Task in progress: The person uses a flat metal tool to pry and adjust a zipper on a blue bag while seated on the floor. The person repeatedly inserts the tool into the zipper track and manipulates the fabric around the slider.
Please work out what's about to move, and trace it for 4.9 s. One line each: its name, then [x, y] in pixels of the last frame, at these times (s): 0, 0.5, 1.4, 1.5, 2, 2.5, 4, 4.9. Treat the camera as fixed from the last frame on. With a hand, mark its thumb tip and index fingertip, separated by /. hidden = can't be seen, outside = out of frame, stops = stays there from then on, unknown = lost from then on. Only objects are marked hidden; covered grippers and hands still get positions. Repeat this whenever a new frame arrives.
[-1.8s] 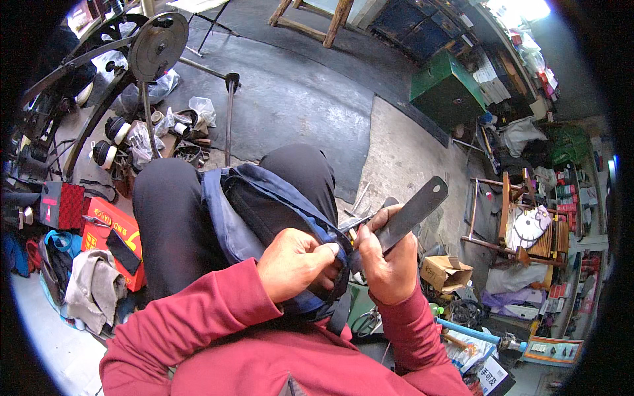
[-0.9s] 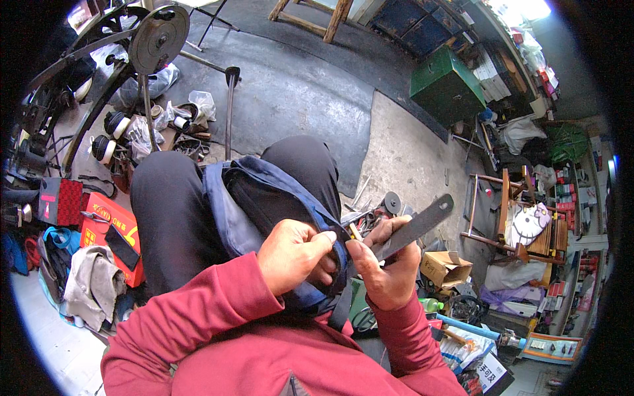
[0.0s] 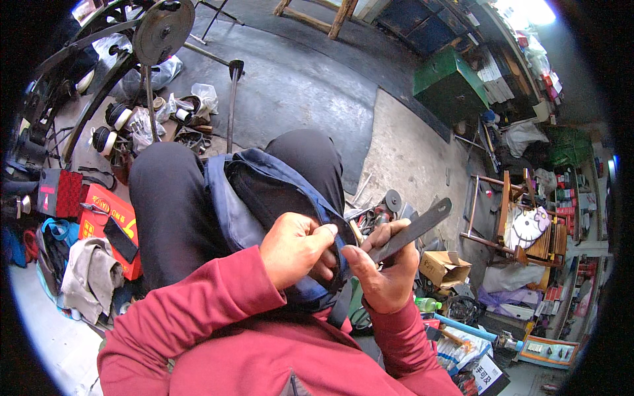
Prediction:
flat metal blade tool: [408, 234] [407, 238] [401, 235] [401, 236] [397, 249] [440, 244] [437, 232] [430, 220]
blue fabric bag: [271, 208] [271, 208] [271, 209] [271, 210] [270, 212] [307, 214] [296, 221] [294, 221]
left hand: [333, 228]/[336, 255] [332, 227]/[333, 251] [333, 224]/[333, 250] [339, 231]/[335, 254] [335, 274]/[308, 279] [371, 225]/[367, 246] [367, 235]/[371, 244] [363, 232]/[370, 240]
right hand: [342, 249]/[376, 240] [342, 250]/[375, 244] [345, 252]/[372, 244] [348, 252]/[374, 245] [375, 243]/[379, 242] [436, 234]/[432, 226] [399, 228]/[404, 220] [396, 231]/[401, 219]

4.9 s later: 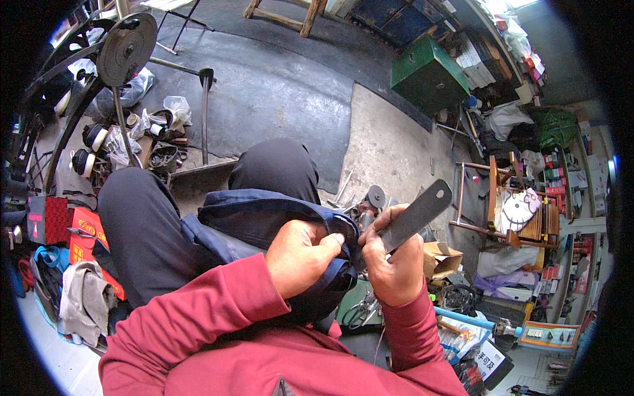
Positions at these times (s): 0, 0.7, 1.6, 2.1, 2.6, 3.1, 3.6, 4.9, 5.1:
flat metal blade tool: [409, 222] [389, 251] [397, 145] [407, 189] [349, 184] [419, 201] [369, 212] [367, 219] [364, 220]
blue fabric bag: [267, 234] [262, 231] [200, 226] [256, 210] [261, 221] [272, 219] [271, 221] [287, 249] [291, 252]
left hand: [340, 239]/[348, 247] [347, 239]/[356, 242] [315, 238]/[304, 197] [347, 205]/[340, 231] [336, 222]/[347, 221] [335, 227]/[339, 243] [330, 230]/[343, 238] [296, 245]/[314, 238] [299, 258]/[313, 241]
right hand: [374, 236]/[378, 223] [367, 260]/[365, 253] [357, 210]/[345, 188] [381, 215]/[380, 202] [349, 208]/[356, 205] [406, 197]/[399, 198] [350, 238]/[346, 229] [341, 257]/[341, 247] [341, 262]/[338, 251]

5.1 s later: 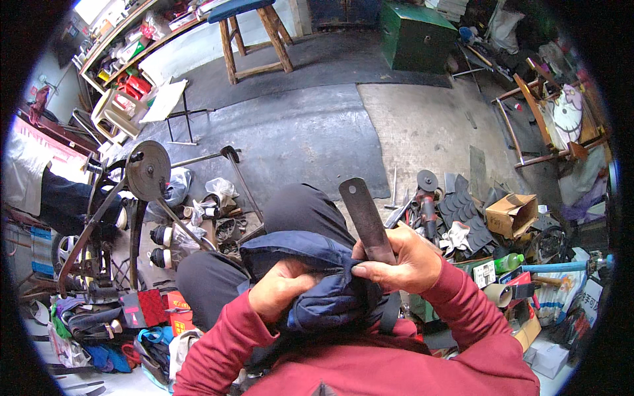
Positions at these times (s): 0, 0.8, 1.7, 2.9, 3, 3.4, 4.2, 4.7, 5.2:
flat metal blade tool: [369, 228] [374, 226] [353, 203] [239, 265] [241, 261] [258, 259] [260, 247] [263, 236] [266, 241]
blue fabric bag: [315, 277] [313, 279] [233, 279] [230, 300] [230, 298] [245, 280] [250, 280] [254, 264] [249, 264]
left hand: [324, 280]/[339, 261] [278, 266]/[280, 264] [190, 277]/[183, 268] [212, 315]/[187, 300] [226, 314]/[205, 302] [255, 307]/[240, 304] [250, 294]/[250, 299] [256, 290]/[259, 296] [249, 286]/[253, 291]
right hand: [357, 274]/[357, 263] [361, 274]/[362, 267] [324, 265]/[319, 251] [237, 302]/[241, 289] [239, 298]/[243, 286] [261, 289]/[261, 279] [256, 268]/[256, 262] [258, 260]/[249, 242] [258, 265]/[255, 247]

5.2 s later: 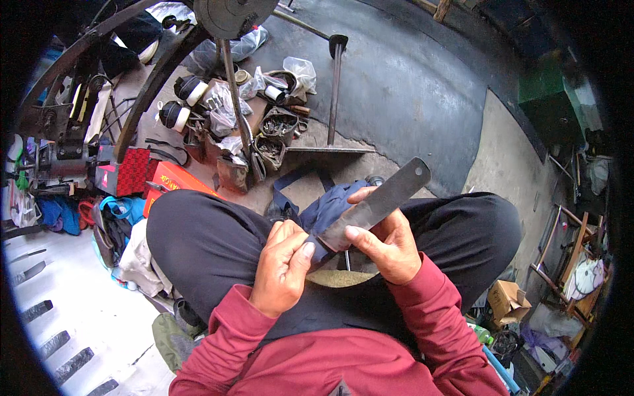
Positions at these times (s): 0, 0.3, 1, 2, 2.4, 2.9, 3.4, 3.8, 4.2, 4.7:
flat metal blade tool: [376, 206] [373, 209] [382, 213] [382, 214] [380, 218] [365, 218] [386, 226] [372, 223] [356, 226] [351, 237]
blue fabric bag: [325, 213] [326, 211] [336, 214] [339, 223] [337, 221] [335, 226] [337, 225] [336, 223] [334, 227] [329, 233]
left hand: [311, 246]/[310, 252] [312, 244]/[309, 250] [319, 247]/[314, 253] [324, 255]/[322, 261] [324, 254]/[318, 262] [327, 260]/[323, 265] [324, 259]/[321, 265] [327, 260]/[323, 264] [334, 266]/[332, 271] [337, 267]/[337, 268]
right hand: [348, 231]/[351, 199] [344, 232]/[345, 207] [343, 236]/[346, 220] [349, 235]/[353, 226] [345, 243]/[347, 238] [346, 249]/[347, 244] [346, 250]/[347, 240] [344, 250]/[344, 243] [343, 255]/[346, 247] [341, 259]/[348, 251]

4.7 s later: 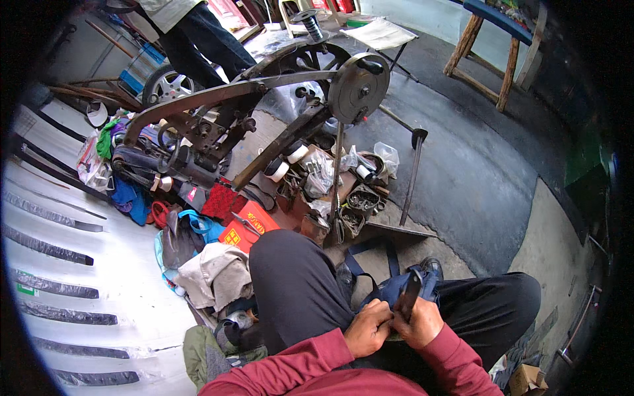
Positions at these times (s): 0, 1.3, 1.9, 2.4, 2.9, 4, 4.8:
flat metal blade tool: [407, 299] [437, 302] [409, 320] [406, 311] [435, 305] [419, 293] [440, 301]
blue fabric bag: [390, 293] [407, 291] [411, 291] [412, 288] [408, 292] stops
left hand: [390, 321]/[389, 322] [385, 316]/[376, 322] [386, 315]/[378, 320] [385, 319]/[382, 321] [385, 316]/[380, 321] [387, 325]/[383, 327] [383, 318]/[376, 324]
right hand: [396, 315]/[402, 309] [406, 310]/[407, 308] [396, 318]/[399, 314] [392, 320]/[394, 311] [404, 312]/[404, 307] [394, 316]/[397, 314] [414, 304]/[413, 314]

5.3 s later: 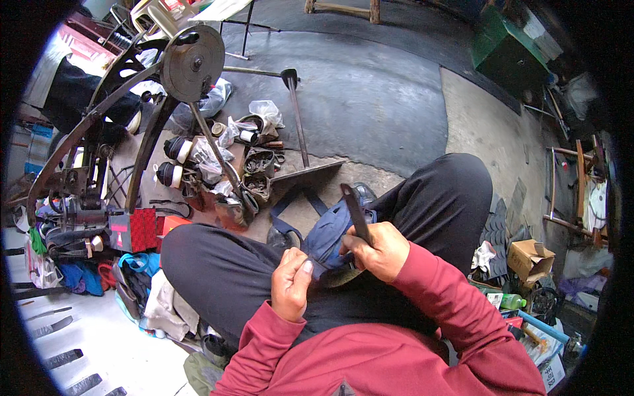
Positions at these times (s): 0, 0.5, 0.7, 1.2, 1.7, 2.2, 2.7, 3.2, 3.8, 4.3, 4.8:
flat metal blade tool: [359, 220] [329, 241] [330, 242] [302, 297] [375, 317] [354, 294] [355, 293] [382, 265] [373, 268] [380, 269] [365, 268]
blue fabric bag: [329, 238] [332, 228] [336, 229] [346, 258] [356, 284] [342, 275] [336, 276] [336, 277] [325, 268] [326, 268] [324, 262]
left hand: [310, 264]/[308, 273] [308, 265]/[309, 274] [307, 265]/[307, 272] [305, 303]/[333, 268] [305, 323]/[324, 313] [308, 331]/[329, 328] [301, 319]/[306, 311] [320, 337]/[322, 323] [309, 331]/[317, 329] stops
right hand: [346, 241]/[349, 254] [329, 267]/[331, 253] [330, 268]/[333, 258] [334, 321]/[339, 302] [361, 334]/[368, 323] [352, 324]/[356, 317] [352, 321]/[356, 317] [375, 295]/[360, 302] [350, 285]/[336, 291] [347, 292]/[339, 288] [332, 302]/[326, 301]

